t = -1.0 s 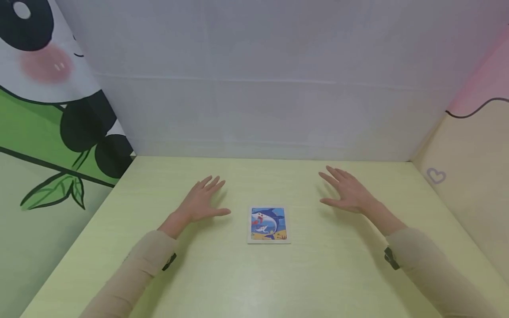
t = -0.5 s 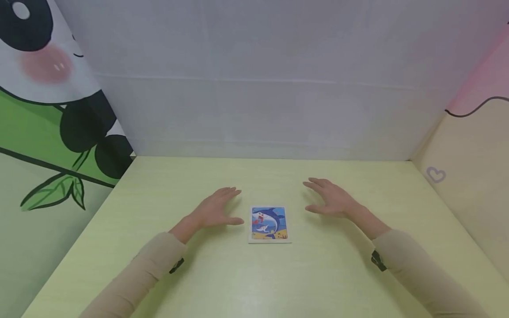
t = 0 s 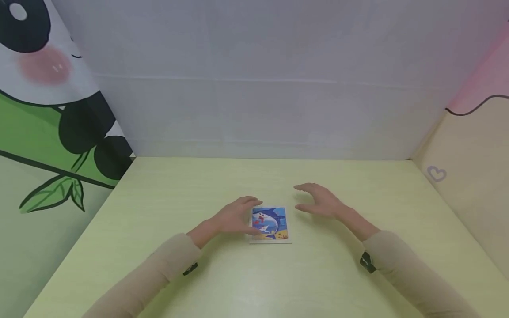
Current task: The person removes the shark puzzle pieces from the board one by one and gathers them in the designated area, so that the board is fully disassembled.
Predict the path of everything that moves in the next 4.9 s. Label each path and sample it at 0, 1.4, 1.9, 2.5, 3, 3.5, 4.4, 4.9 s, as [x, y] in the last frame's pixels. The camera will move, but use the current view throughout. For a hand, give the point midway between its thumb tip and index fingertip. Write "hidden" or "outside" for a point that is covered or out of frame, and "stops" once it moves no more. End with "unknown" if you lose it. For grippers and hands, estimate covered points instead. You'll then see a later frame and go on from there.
light blue corner puzzle piece: [280, 212] [280, 212] [280, 212] [280, 212] [280, 210] [281, 211] [289, 207] [308, 203]
left hand: [255, 217] [247, 223] stops
right hand: [288, 197] [274, 211] [275, 211] [277, 211] [276, 210] [276, 210] [284, 206] [304, 202]

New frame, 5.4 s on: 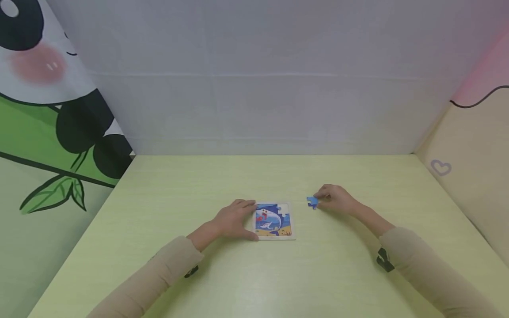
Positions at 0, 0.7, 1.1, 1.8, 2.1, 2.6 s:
right hand: [308, 201] [308, 200] [292, 200] [272, 207] stops

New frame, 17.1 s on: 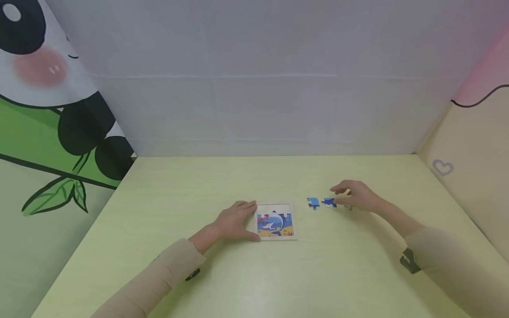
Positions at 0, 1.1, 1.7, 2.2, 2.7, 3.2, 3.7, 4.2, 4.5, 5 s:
blue shark body puzzle piece: [286, 220] [286, 218] [287, 218] [288, 218] [287, 217] [287, 218] [288, 217] [300, 213] [313, 215] hidden
right hand: [324, 196] [275, 217] [275, 217] [275, 217] [277, 217] [278, 219] [279, 217] [294, 213] [307, 215] unknown

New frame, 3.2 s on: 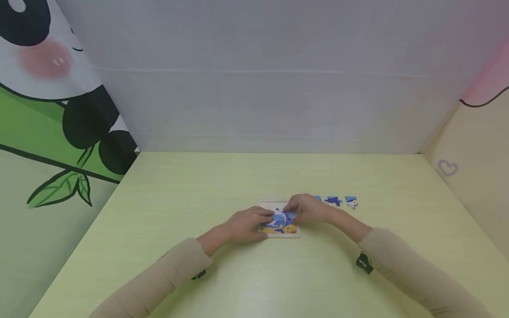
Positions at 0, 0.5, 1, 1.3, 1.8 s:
blue shark body puzzle piece: [289, 216] [290, 215] [303, 211] [315, 213] hidden
left hand: [264, 226] [263, 225] [255, 218] [255, 218] unknown
right hand: [280, 216] [281, 215] [297, 211] [310, 214] unknown

